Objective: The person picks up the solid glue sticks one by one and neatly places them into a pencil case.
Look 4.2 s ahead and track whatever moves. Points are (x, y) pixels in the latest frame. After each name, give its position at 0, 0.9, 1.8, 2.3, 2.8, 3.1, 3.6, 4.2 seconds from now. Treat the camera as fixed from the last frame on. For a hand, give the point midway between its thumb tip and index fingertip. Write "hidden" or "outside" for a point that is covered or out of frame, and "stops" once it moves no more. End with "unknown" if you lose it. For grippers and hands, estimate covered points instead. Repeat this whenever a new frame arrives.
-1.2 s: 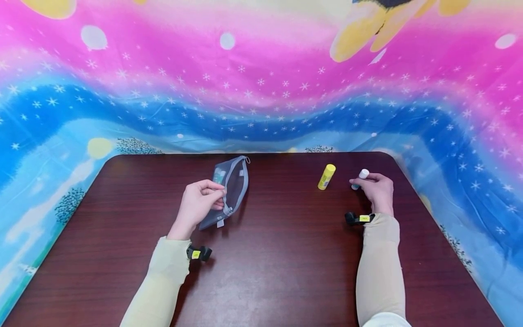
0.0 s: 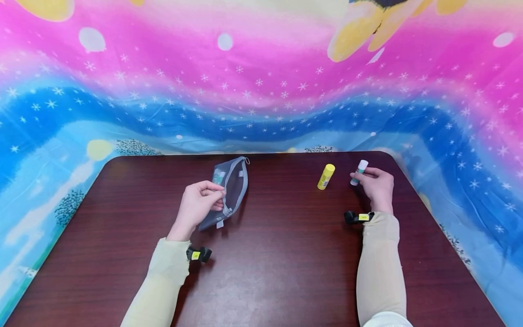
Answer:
white glue stick with green label: (360, 173) (361, 166) (366, 157) (369, 152) (369, 149) (365, 148) (364, 145) (364, 142)
right hand: (361, 171) (363, 163) (368, 153) (370, 149) (371, 145) (366, 144) (365, 142) (366, 139)

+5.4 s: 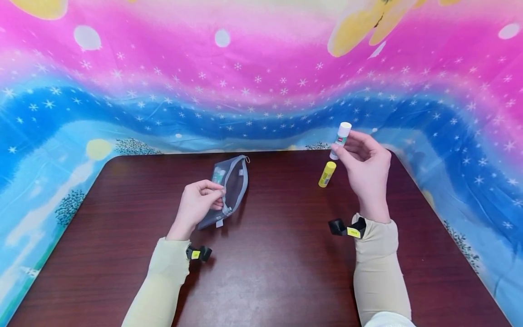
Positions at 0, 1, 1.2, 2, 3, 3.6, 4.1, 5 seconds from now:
white glue stick with green label: (340, 141) (314, 148) (308, 149) (285, 160) (267, 172) (263, 179) (264, 179) (256, 178)
right hand: (341, 138) (315, 145) (310, 148) (286, 158) (268, 171) (264, 177) (265, 177) (257, 176)

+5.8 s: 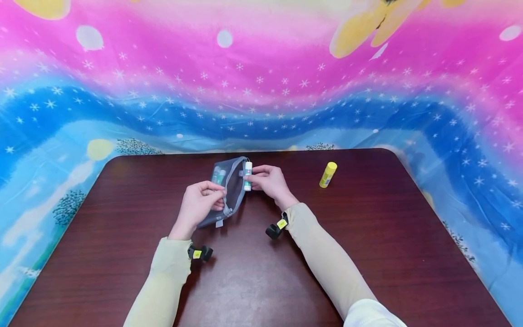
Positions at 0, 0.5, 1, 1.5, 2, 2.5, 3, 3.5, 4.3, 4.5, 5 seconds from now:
right hand: (249, 175) (248, 176) (246, 175) (248, 172) (253, 168) (260, 163) (268, 157) (281, 151) (308, 145) (317, 142) (330, 140)

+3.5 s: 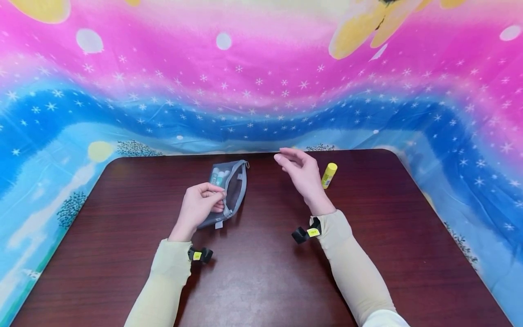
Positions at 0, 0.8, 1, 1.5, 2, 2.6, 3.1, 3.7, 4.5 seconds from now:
right hand: (281, 153) (308, 146) (317, 144) (330, 141) (335, 144) (331, 154) (328, 163) (330, 175) (330, 177)

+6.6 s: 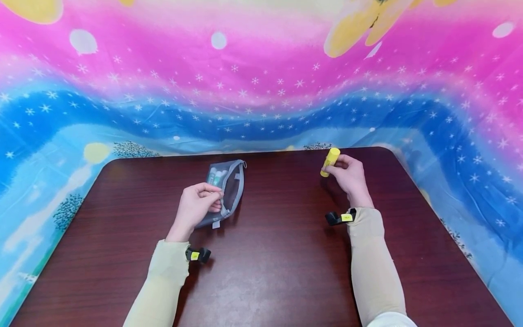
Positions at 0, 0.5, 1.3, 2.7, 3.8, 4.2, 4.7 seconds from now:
yellow glue stick: (330, 163) (332, 156) (334, 151) (331, 145) (323, 144) (318, 144) (313, 147)
right hand: (331, 164) (332, 156) (333, 151) (331, 144) (324, 144) (320, 144) (314, 146)

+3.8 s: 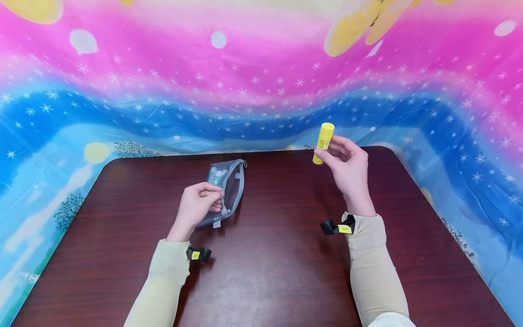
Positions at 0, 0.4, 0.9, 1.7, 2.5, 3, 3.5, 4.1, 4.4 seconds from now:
yellow glue stick: (323, 144) (318, 144) (313, 146) (287, 157) (272, 166) (258, 168) (251, 168) (244, 177) (241, 181)
right hand: (324, 144) (320, 144) (314, 146) (290, 156) (275, 164) (262, 166) (254, 167) (247, 176) (244, 179)

